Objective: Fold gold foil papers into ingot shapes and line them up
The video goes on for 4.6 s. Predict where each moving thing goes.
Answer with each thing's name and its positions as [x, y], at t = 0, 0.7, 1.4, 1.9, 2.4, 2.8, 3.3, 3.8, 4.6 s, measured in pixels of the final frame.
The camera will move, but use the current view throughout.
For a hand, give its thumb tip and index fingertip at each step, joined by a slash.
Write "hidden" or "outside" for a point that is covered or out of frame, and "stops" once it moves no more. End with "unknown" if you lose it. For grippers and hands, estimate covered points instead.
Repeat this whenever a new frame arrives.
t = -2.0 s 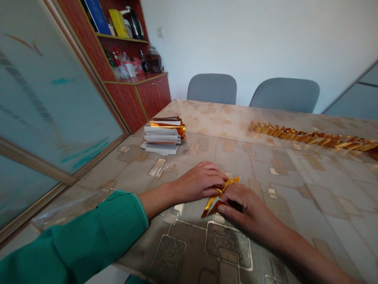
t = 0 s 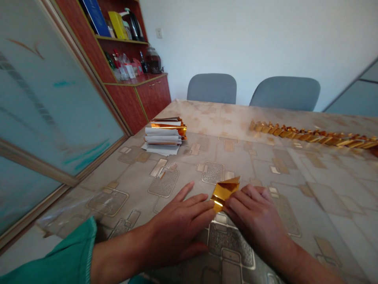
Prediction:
gold foil paper: [223, 194] [224, 196] [222, 202] [222, 204] [225, 204] [222, 203] [228, 187] [232, 203] [228, 207]
left hand: [207, 253]/[219, 217] [214, 256]/[221, 214] [212, 223]/[213, 213] [213, 267]/[224, 217] [217, 212]/[219, 207] [216, 201]/[223, 185] [218, 182]/[215, 181] [226, 203]/[221, 207] [212, 217]/[225, 217]
right hand: [224, 206]/[229, 213] [244, 218]/[233, 211] [235, 213]/[229, 204] [233, 205]/[227, 195] [237, 200]/[233, 198] [237, 201]/[238, 205] [242, 188]/[241, 189] [245, 208]/[243, 216] [244, 216]/[228, 209]

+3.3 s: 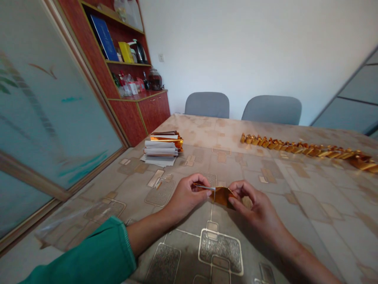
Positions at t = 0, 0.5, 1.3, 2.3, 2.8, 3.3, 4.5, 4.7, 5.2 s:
gold foil paper: [219, 196] [223, 211] [220, 215] [219, 209] stops
left hand: [210, 191]/[207, 190] [218, 212]/[213, 215] [205, 226]/[217, 225] [203, 222]/[220, 221] [202, 223]/[215, 223] [204, 226]/[221, 218] [202, 230]/[223, 221] [202, 224]/[223, 220] [211, 249]/[224, 217]
right hand: [231, 197]/[230, 197] [235, 216]/[233, 223] [235, 224]/[220, 218] [226, 206]/[228, 211] [225, 205]/[225, 207] [224, 205]/[225, 206] [229, 228]/[219, 208] [228, 230]/[220, 206] [236, 240]/[222, 212]

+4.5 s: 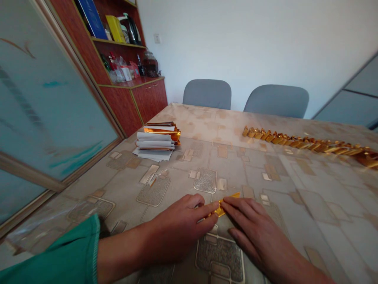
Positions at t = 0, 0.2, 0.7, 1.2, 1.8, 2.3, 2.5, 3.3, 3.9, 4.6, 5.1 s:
gold foil paper: [220, 208] [220, 210] [221, 207] [222, 207] [222, 208] [218, 206] [217, 209] [219, 207] [221, 205] [226, 200] [225, 198]
left hand: [200, 232]/[223, 222] [200, 226]/[223, 222] [209, 252]/[225, 218] [214, 265]/[225, 221] [220, 246]/[224, 221] [215, 212]/[209, 203] [215, 212]/[210, 208] [216, 207]/[213, 205] [220, 206]/[216, 214] [221, 198]/[214, 204] [218, 196]/[211, 202]
right hand: [229, 229]/[219, 207] [228, 230]/[220, 205] [236, 244]/[222, 212] [243, 238]/[227, 209] [235, 217]/[224, 214] [226, 202]/[222, 202] [225, 202]/[223, 204] [227, 203]/[226, 207] [220, 205]/[221, 212] [230, 201]/[221, 202] [233, 195]/[226, 197]

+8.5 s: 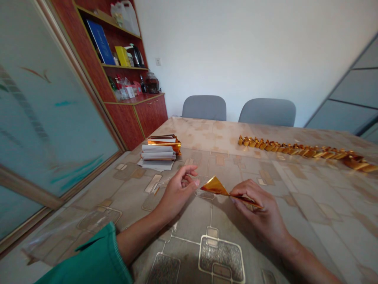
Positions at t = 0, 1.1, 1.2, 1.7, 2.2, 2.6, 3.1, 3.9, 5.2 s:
gold foil paper: [223, 192] [215, 207] [214, 204] [214, 202] [212, 199] [213, 206] [213, 199] [216, 196] [213, 200]
left hand: [203, 180]/[197, 170] [214, 195]/[213, 195] [214, 194]/[213, 191] [217, 202]/[211, 192] [219, 205]/[212, 197] [220, 206]/[213, 195] [220, 208]/[214, 199] [219, 204]/[218, 198] [221, 205]/[218, 199]
right hand: [232, 197]/[231, 201] [222, 214]/[216, 210] [223, 214]/[216, 210] [223, 215]/[214, 208] [224, 207]/[221, 214] [226, 217]/[218, 217] [222, 205]/[224, 214] stops

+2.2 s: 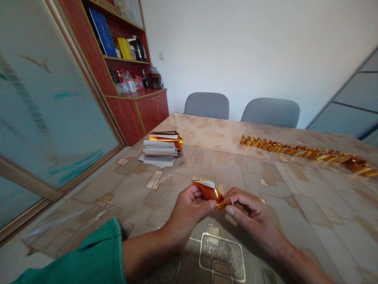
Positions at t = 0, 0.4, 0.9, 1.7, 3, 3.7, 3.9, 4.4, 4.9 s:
right hand: [227, 206]/[224, 213] [229, 216]/[221, 215] [225, 204]/[226, 213] [223, 204]/[224, 212] [222, 204]/[226, 212] [225, 201]/[225, 205] [223, 202]/[228, 204] [220, 206]/[226, 208] [223, 203]/[228, 208]

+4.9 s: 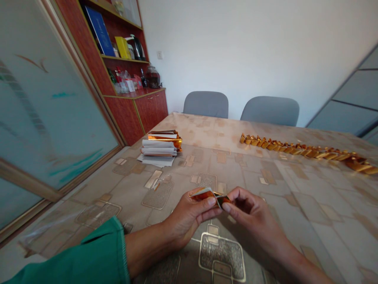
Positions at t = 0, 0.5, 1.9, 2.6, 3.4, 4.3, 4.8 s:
gold foil paper: [214, 198] [214, 198] [214, 202] [227, 228] [221, 205] [218, 204] [218, 201]
left hand: [220, 200]/[216, 196] [221, 201]/[216, 197] [226, 208]/[216, 210] [228, 218]/[219, 211] [218, 196]/[210, 200] [217, 195]/[206, 199] [222, 201]/[213, 204]
right hand: [223, 203]/[228, 208] [226, 200]/[228, 209] [225, 209]/[225, 212] [227, 209]/[230, 220] [224, 218]/[214, 215] [224, 226]/[209, 216] [222, 202]/[225, 212]

